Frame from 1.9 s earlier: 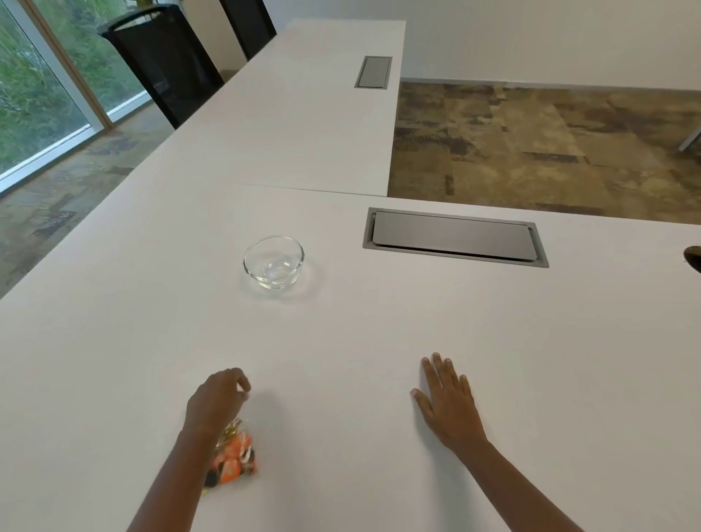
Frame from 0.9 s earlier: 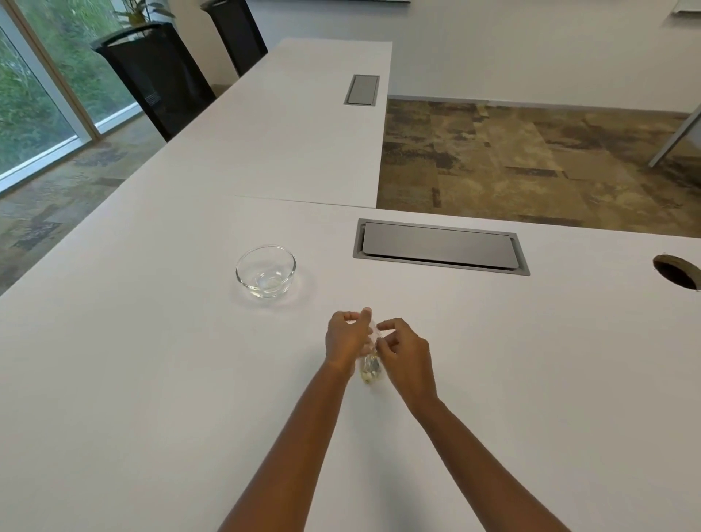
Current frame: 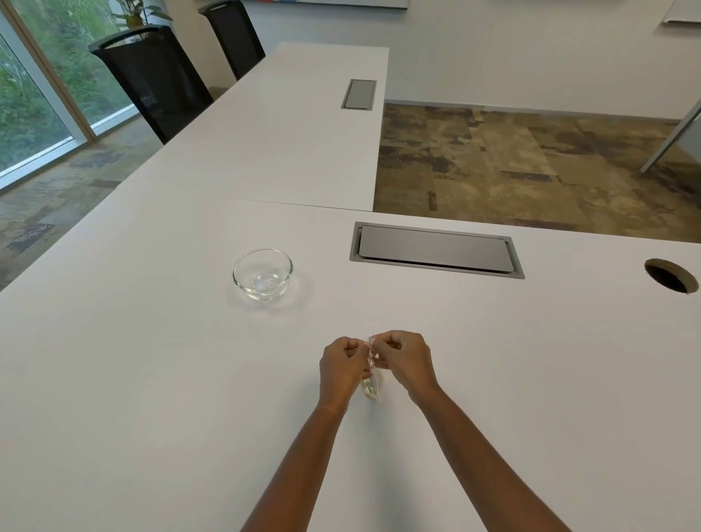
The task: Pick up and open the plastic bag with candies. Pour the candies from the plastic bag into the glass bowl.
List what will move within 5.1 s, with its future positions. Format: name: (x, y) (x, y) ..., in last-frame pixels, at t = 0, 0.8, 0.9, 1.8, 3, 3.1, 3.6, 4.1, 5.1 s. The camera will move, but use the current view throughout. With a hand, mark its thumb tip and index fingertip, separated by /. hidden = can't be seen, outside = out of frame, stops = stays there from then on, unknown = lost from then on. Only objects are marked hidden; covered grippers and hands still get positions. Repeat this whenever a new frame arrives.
clear plastic bag: (372, 375) (375, 343) (376, 345) (384, 343) (386, 341) (377, 334) (333, 280) (278, 255) (265, 236)
gold and orange wrapped candies: (371, 387) hidden hidden (379, 344) (387, 342) (382, 336) (343, 285) (293, 257) (263, 278)
left hand: (366, 343)/(369, 351) (375, 340)/(373, 346) (373, 340)/(374, 348) (360, 316)/(366, 319) (365, 316)/(364, 319) (356, 307)/(358, 317) (246, 289)/(233, 295) (246, 291)/(244, 286) (248, 288)/(232, 284)
right hand: (374, 339)/(369, 343) (384, 325)/(379, 330) (383, 324)/(379, 325) (408, 346)/(393, 356) (397, 329)/(394, 329) (391, 325)/(388, 324) (354, 270)/(350, 274) (304, 239)/(296, 235) (285, 214)/(285, 211)

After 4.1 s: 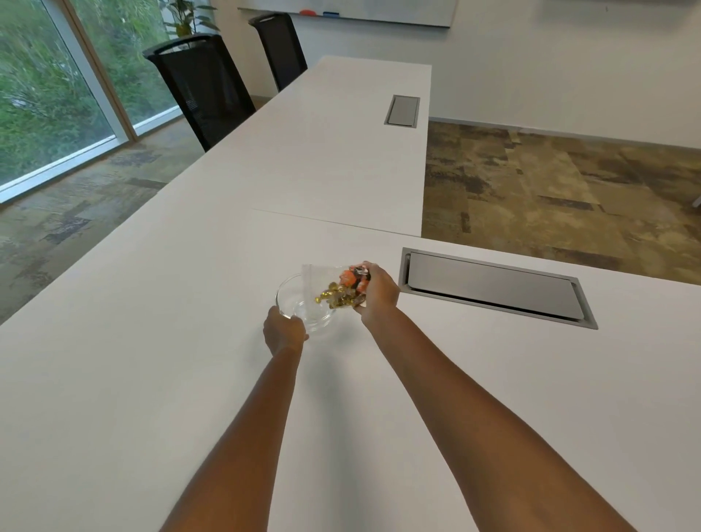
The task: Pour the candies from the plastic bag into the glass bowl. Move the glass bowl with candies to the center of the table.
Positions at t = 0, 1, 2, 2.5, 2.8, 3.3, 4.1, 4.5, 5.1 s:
clear plastic bag: (333, 287) (320, 266) (335, 385) (321, 387) (325, 395) (311, 405) stops
small glass bowl: (305, 306) (305, 306) (305, 306) (305, 306) (305, 306) (305, 306) (305, 303) (337, 283) (453, 297)
gold and orange wrapped candies: (345, 289) (309, 307) (309, 307) (309, 307) (309, 307) (309, 307) (307, 308) (336, 290) (452, 302)
left hand: (291, 322)/(288, 314) (293, 318)/(275, 310) (307, 357)/(317, 368) (315, 383)/(306, 388) (317, 397)/(298, 367) (266, 313)/(256, 308) (271, 303)/(278, 298) (303, 282)/(309, 277) (422, 292)/(430, 292)
right hand: (362, 271)/(355, 267) (347, 244)/(344, 239) (366, 413)/(364, 417) (329, 422)/(327, 427) (345, 422)/(342, 426) (355, 333)/(346, 331) (330, 305)/(332, 292) (362, 290)/(362, 276) (482, 306)/(483, 291)

